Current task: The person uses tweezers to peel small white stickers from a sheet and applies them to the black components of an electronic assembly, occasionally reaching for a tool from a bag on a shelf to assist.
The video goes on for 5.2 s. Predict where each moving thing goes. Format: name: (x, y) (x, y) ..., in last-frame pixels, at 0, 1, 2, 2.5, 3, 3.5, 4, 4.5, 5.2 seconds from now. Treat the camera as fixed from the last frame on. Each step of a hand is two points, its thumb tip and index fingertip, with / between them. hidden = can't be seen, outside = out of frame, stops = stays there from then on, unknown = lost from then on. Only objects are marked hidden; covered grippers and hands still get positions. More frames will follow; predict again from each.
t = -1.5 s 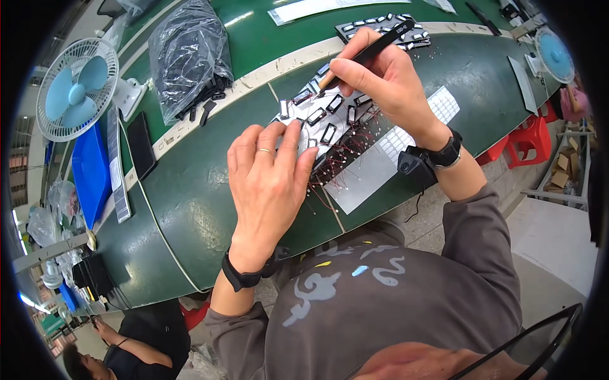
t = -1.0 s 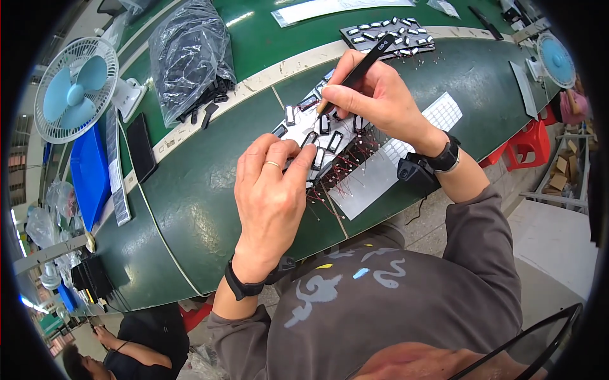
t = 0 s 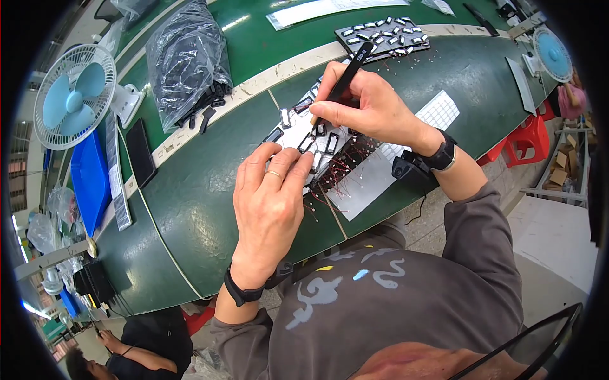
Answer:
black tweezers: (343, 84) (418, 137) (406, 144) (402, 146) (404, 115) (350, 99) (337, 92) (340, 89) (340, 84)
small white sticker: hidden hidden hidden (363, 169) (342, 155) (294, 145) (290, 136) (292, 134) hidden
left hand: (294, 176)/(303, 156) (373, 228)/(385, 194) (371, 227)/(380, 191) (372, 227)/(379, 192) (366, 239)/(372, 219) (290, 183)/(283, 163) (292, 186)/(288, 168) (293, 180)/(286, 161) (308, 193)/(295, 169)
right hand: (316, 112)/(323, 105) (396, 151)/(398, 146) (382, 157)/(388, 151) (380, 158)/(385, 154) (380, 125)/(384, 118) (316, 119)/(322, 111) (305, 117)/(310, 108) (311, 109)/(317, 102) (311, 102)/(316, 97)

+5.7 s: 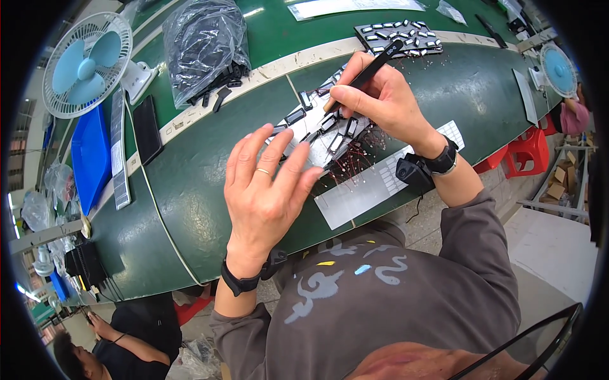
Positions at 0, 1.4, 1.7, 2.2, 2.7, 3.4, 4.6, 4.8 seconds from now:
black tweezers: (362, 78) (355, 91) (354, 89) (441, 90) (419, 147) (431, 136) (371, 120) (368, 123)
small white sticker: hidden hidden hidden hidden (380, 171) (368, 161) (308, 155) (306, 156)
left hand: (313, 170)/(300, 150) (305, 165)/(303, 152) (305, 165)/(302, 151) (315, 172)/(311, 151) (376, 224)/(391, 193) (364, 228)/(375, 211) (294, 168)/(290, 155) (295, 167)/(288, 156)
right hand: (334, 94)/(338, 89) (327, 109)/(332, 105) (326, 108)/(332, 106) (401, 96)/(405, 91) (398, 158)/(402, 153) (407, 134)/(413, 132) (336, 131)/(343, 126) (333, 134)/(341, 129)

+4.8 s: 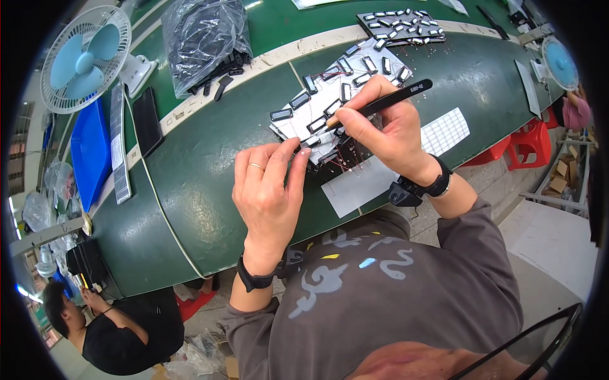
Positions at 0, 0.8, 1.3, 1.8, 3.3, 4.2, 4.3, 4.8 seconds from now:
black tweezers: (375, 106) (374, 115) (437, 132) (414, 146) (334, 64) (320, 62) (320, 63) (441, 122)
small white sticker: hidden hidden hidden (376, 168) (287, 115) (286, 115) (286, 116) (276, 116)
left hand: (301, 153)/(293, 142) (305, 155)/(305, 141) (386, 220)/(399, 186) (365, 215)/(380, 184) (279, 131)/(274, 123) unknown
right hand: (340, 118)/(347, 113) (334, 128)/(343, 121) (417, 136)/(422, 132) (391, 156)/(395, 153) (305, 83)/(312, 78) (293, 83)/(302, 80) (294, 85)/(303, 81) (411, 128)/(419, 118)

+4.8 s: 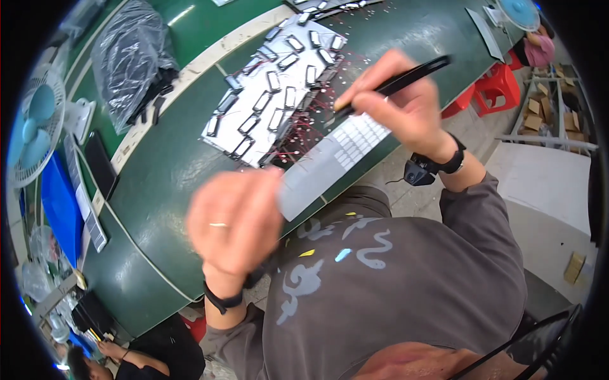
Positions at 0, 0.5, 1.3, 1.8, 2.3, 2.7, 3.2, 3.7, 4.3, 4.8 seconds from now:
black tweezers: (390, 87) (375, 121) (384, 110) (280, 33) (270, 40) (271, 43) (390, 95) (376, 128) (349, 2) (309, 9)
small white sticker: hidden (341, 156) (333, 152) (236, 98) (235, 100) (238, 102) (222, 107) (222, 107) hidden hidden
small white sticker: hidden hidden hidden hidden hidden hidden hidden (343, 159) (280, 51) (254, 63)
left hand: (266, 183)/(269, 169) (343, 198)/(346, 171) (340, 198)/(347, 177) (223, 121)/(217, 109) (236, 128)/(230, 117) (236, 128)/(231, 114) (301, 184)/(297, 168) (348, 198)/(353, 177) (247, 97)/(235, 88) (249, 101)/(239, 90)
right hand: (356, 102)/(363, 88) (353, 139)/(357, 135) (360, 121)/(363, 117) (251, 57)/(257, 51) (241, 67)/(250, 65) (242, 73)/(250, 66) (365, 106)/(368, 102) (355, 146)/(360, 141) (320, 18)/(322, 16) (277, 30)/(281, 26)

